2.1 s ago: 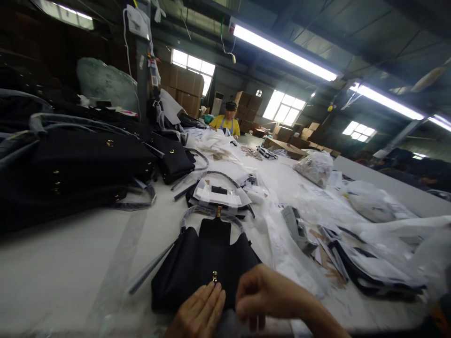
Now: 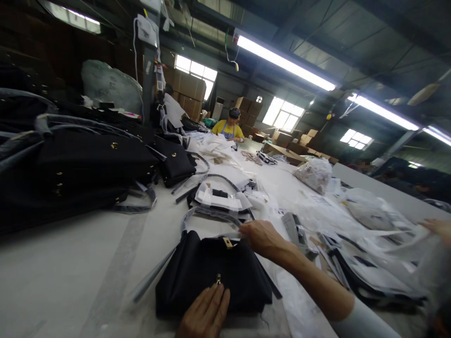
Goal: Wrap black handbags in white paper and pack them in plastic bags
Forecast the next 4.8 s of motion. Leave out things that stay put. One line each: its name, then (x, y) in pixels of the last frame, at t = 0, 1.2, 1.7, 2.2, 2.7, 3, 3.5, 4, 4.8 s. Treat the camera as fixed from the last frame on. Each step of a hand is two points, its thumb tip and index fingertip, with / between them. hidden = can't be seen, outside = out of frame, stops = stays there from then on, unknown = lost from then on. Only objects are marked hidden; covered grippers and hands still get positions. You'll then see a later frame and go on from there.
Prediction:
black handbag with gold clasp: (214, 277) (218, 271) (218, 268) (214, 267) (233, 241) (234, 249) (225, 254) (226, 231) (226, 234)
translucent protective strip: (227, 232) (223, 247) (212, 269) outside outside (250, 332) (242, 310) (244, 307) (244, 303)
left hand: (216, 313)/(230, 295) (204, 282)/(218, 265) (199, 284)/(210, 281) (198, 312)/(213, 280) (201, 250)/(214, 238) (203, 257)/(216, 248) (206, 270)/(219, 262) (197, 246)/(208, 233) (198, 250)/(210, 235)
right hand: (246, 235)/(245, 239) (236, 242)/(238, 251) (205, 322)/(205, 323) (233, 255)/(227, 251) outside/(210, 337) (243, 322)/outside outside (239, 308)/(238, 283) (256, 326)/(264, 311)

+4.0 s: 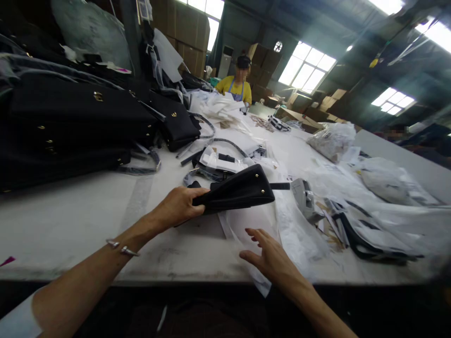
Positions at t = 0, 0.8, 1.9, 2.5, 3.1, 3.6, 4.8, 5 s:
black handbag with gold clasp: (231, 192) (231, 195) (227, 215) (224, 225) (225, 228) stops
translucent protective strip: (247, 253) (246, 249) (226, 270) (220, 227) (216, 196) (223, 188) (230, 252) (230, 252)
left hand: (201, 205)/(213, 194) (202, 208)/(215, 195) (208, 231)/(224, 224) (222, 255)/(222, 235) (213, 231)/(225, 221) (211, 233)/(228, 221) (216, 246)/(233, 244) (213, 252)/(231, 251)
right hand: (242, 254)/(242, 236) (256, 266)/(264, 256) (212, 329)/(213, 333) (232, 171)/(231, 178) (226, 197)/(221, 192) (222, 176)/(222, 178) (235, 274)/(228, 271) (233, 279)/(227, 274)

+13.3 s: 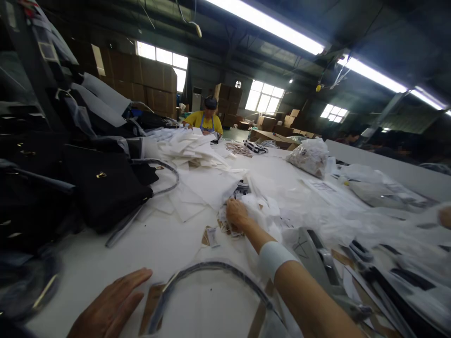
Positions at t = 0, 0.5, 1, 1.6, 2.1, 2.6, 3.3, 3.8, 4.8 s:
black handbag wrapped in white paper: (215, 330) (215, 330) (215, 330) outside outside outside outside stops
coiled strap in plastic wrap: (240, 194) (233, 192) (222, 336) (219, 317) (196, 306) (196, 299) (192, 314) (197, 303) (191, 314)
right hand: (224, 208)/(226, 206) (229, 197)/(230, 195) (214, 296)/(234, 287) (210, 311)/(200, 309) (202, 288)/(201, 278) (194, 284)/(190, 265) (249, 229)/(245, 227) (234, 221)/(235, 213) (273, 292)/(264, 284)

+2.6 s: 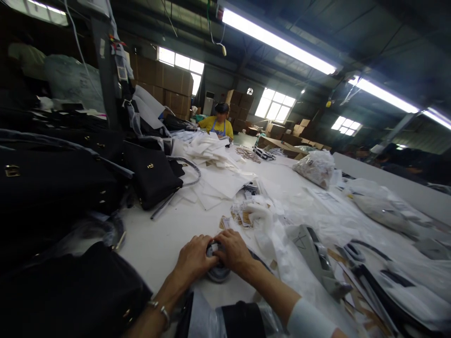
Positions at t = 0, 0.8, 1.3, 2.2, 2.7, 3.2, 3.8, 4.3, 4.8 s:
black handbag wrapped in white paper: (241, 325) outside stops
coiled strap in plastic wrap: (218, 263) (215, 273) (216, 269) (214, 272) (215, 270) (216, 268) (214, 267) (215, 261) (216, 264)
brown paper strip: (264, 282) (264, 282) (264, 282) (260, 288) (271, 261) (270, 253) (226, 260) (225, 263) hidden
right hand: (216, 253)/(212, 240) (259, 220)/(255, 219) (245, 214)/(246, 209) (276, 268)/(269, 262) (284, 258)/(280, 255) (277, 301)/(272, 269) (235, 274)/(234, 270) (228, 280)/(227, 274) (219, 263)/(221, 263)

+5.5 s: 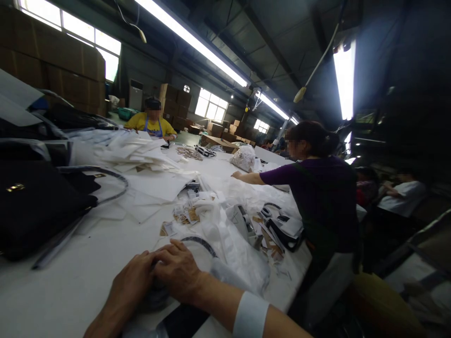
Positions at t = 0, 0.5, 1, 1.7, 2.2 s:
black handbag wrapped in white paper: (197, 324) (197, 324) outside outside outside
brown paper strip: hidden hidden (155, 255) (157, 246) (159, 258)
left hand: (149, 269)/(157, 258) (156, 267)/(158, 256) (153, 252)/(152, 270) (162, 257)/(159, 262) (162, 260)/(157, 268)
right hand: (153, 275)/(153, 269) (156, 270)/(158, 270) (160, 267)/(147, 264) (162, 271)/(153, 275) (163, 267)/(161, 278)

